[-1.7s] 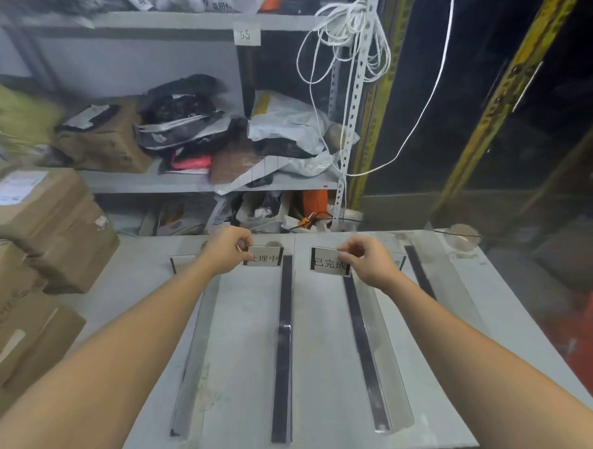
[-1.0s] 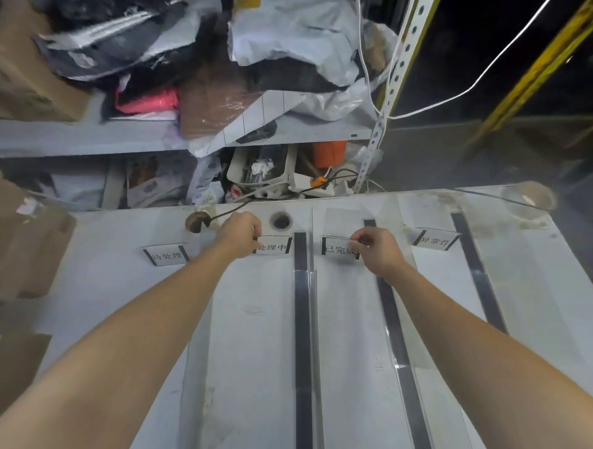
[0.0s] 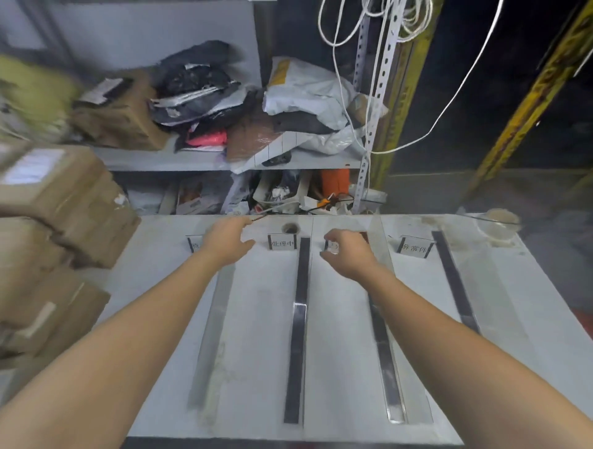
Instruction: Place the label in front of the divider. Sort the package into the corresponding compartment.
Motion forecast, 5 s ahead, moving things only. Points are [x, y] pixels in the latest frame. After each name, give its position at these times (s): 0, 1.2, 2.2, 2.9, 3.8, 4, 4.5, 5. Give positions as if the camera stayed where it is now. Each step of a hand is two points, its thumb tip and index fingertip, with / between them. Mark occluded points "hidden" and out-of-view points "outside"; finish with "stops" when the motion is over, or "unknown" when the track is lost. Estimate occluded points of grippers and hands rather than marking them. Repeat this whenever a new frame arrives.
flat torn cardboard box labeled 异常件: hidden outside outside outside [500, 406] [514, 350] [498, 293] [462, 286]
left hand: [253, 240]/[250, 222] outside outside outside [458, 406]/[431, 368] [483, 359]/[456, 331] [466, 301]/[454, 301] [439, 317]/[429, 304]
right hand: [322, 251]/[326, 238] outside outside outside/[91, 408] [522, 422]/[535, 383] [531, 362]/[533, 343] [488, 301]/[484, 297] [461, 309]/[456, 299]

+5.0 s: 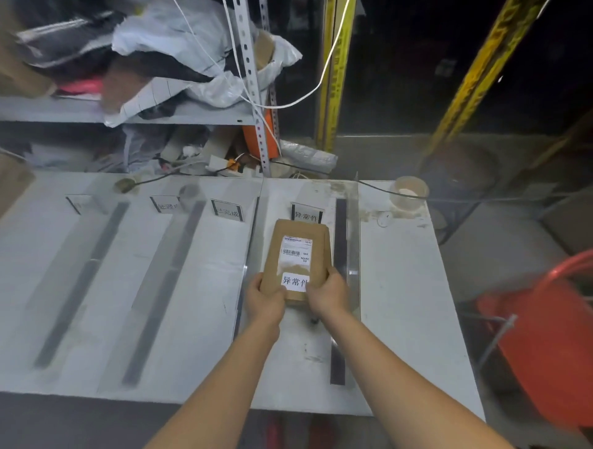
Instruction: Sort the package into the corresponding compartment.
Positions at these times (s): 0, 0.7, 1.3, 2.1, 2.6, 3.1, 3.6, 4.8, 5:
flat torn cardboard box labeled 异常件: [296, 261] [293, 266] [285, 292] stops
taped cardboard box with blue-marked 异常件 label: outside outside outside outside outside outside outside [7, 320] [156, 318]
left hand: [281, 291]/[275, 278] [271, 265]/[252, 238] outside outside outside outside outside outside [106, 333]/[103, 291]
right hand: [310, 283]/[314, 272] [295, 261]/[305, 244] [5, 282]/[5, 247] outside outside outside outside outside/[45, 333] [158, 357]/[199, 322]

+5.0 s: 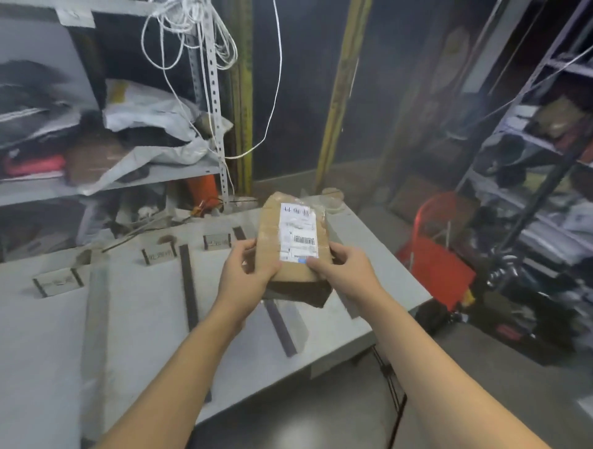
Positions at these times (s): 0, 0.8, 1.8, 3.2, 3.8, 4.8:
left hand: [277, 257]/[264, 238] [313, 247]/[296, 235] [279, 237]/[252, 221] outside outside outside
right hand: [309, 259]/[313, 244] [316, 243]/[312, 232] [296, 231]/[290, 213] outside outside outside

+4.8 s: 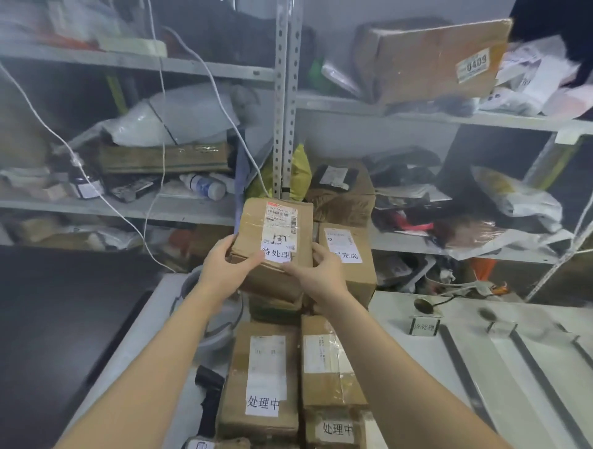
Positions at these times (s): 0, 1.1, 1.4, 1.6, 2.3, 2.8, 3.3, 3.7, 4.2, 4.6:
cardboard box labeled 待处理 with handwritten number: [273, 243] [478, 350] [454, 363] [450, 364] [448, 372] stops
plain cardboard box labeled 已完成: [346, 256] [346, 256] [346, 256] [346, 256] [346, 256] [346, 256] [346, 256] [342, 257] [358, 268] [440, 259]
left hand: [263, 253]/[242, 234] [525, 383]/[479, 350] [480, 384]/[450, 356] [472, 400]/[446, 369] [490, 383]/[454, 332] [431, 348]/[401, 305] [343, 289]/[316, 261] [341, 267]/[321, 257] [364, 276]/[345, 265] [468, 279]/[440, 259]
right hand: [282, 262]/[302, 239] [549, 387]/[539, 353] [500, 383]/[492, 364] [496, 392]/[491, 381] [526, 372]/[505, 334] [491, 347]/[473, 310] [400, 296]/[395, 274] [355, 278]/[368, 259] [375, 287]/[379, 269] [485, 297]/[479, 266]

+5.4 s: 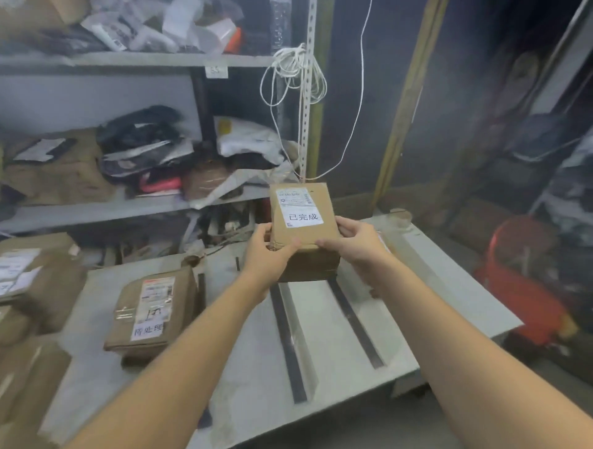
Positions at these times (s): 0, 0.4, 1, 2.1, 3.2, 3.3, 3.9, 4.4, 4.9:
plain cardboard box labeled 已完成: [304, 225] [318, 256] [321, 280] [307, 277] stops
taped cardboard box with wide 待处理 label: outside outside outside outside outside outside outside outside [94, 286]
left hand: [298, 239]/[282, 228] [321, 265]/[305, 258] [324, 291]/[311, 281] [289, 284]/[253, 254] outside outside outside outside [40, 319]/[32, 288]
right hand: [316, 247]/[326, 222] [335, 270]/[341, 249] [341, 292]/[337, 275] [313, 273]/[300, 245] outside outside outside outside [82, 305]/[96, 274]

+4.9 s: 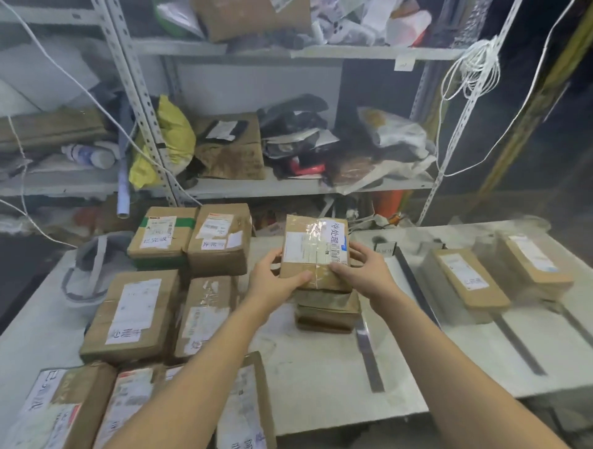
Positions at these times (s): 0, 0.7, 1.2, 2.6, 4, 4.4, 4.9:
taped cardboard box with wide 待处理 label: [316, 253] [333, 265] [336, 273] [336, 273] [336, 273] [336, 273] hidden
cardboard box with red-marked label and 异常件 sticker: [221, 236] [221, 236] [221, 236] [229, 235] [392, 212] [553, 230] [577, 230]
left hand: [310, 274]/[290, 247] [338, 279]/[312, 258] [248, 269]/[236, 244] [213, 244]/[206, 225] [390, 241]/[369, 209] [579, 265]/[542, 229] outside/[568, 226]
right hand: [332, 267]/[339, 243] [352, 275]/[352, 256] [281, 272]/[278, 243] [226, 248]/[233, 239] [418, 245]/[425, 222] outside outside

